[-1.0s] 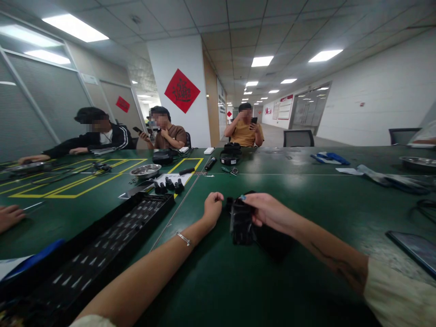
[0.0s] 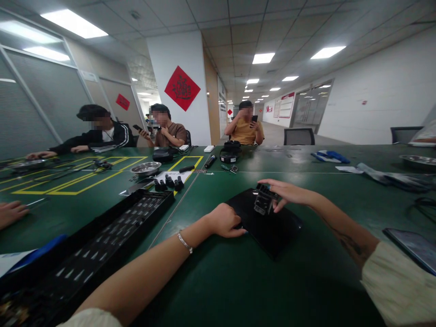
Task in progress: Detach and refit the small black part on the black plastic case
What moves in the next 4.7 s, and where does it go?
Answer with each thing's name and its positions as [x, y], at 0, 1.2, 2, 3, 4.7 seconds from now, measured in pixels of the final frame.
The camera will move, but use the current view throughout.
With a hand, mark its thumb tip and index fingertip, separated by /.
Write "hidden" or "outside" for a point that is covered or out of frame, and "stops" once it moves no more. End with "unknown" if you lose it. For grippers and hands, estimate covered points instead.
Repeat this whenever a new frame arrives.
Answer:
glossy black plastic case: [267, 223] [266, 222] [263, 207] [263, 208] [261, 210]
left hand: [246, 233]/[233, 227] [242, 230]/[235, 231] [241, 203]/[245, 210] [233, 194]/[237, 204] [237, 198]/[237, 207]
right hand: [267, 191]/[258, 185] [258, 197]/[252, 188] [273, 203]/[266, 201] [271, 203]/[266, 201] [268, 203]/[263, 201]

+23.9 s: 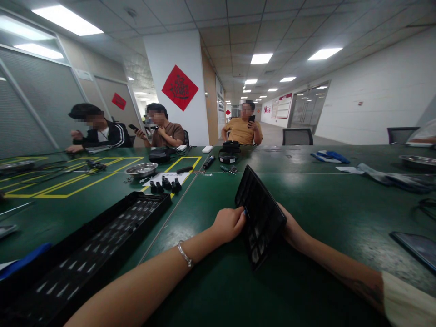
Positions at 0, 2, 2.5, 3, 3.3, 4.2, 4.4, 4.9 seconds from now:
small black hinged part: hidden [273, 208] [260, 198] [251, 197] [248, 193] [246, 196] [246, 195] [276, 191]
glossy black plastic case: [259, 215] [244, 222] [241, 220] [242, 221] [238, 222] [240, 213] [241, 212] [271, 208]
right hand: [269, 213]/[263, 200] [263, 217]/[273, 192] [256, 209]/[264, 186] [248, 210]/[251, 186] [241, 235]/[235, 206] [233, 244]/[222, 227] [219, 245]/[218, 218] [246, 221]/[240, 212]

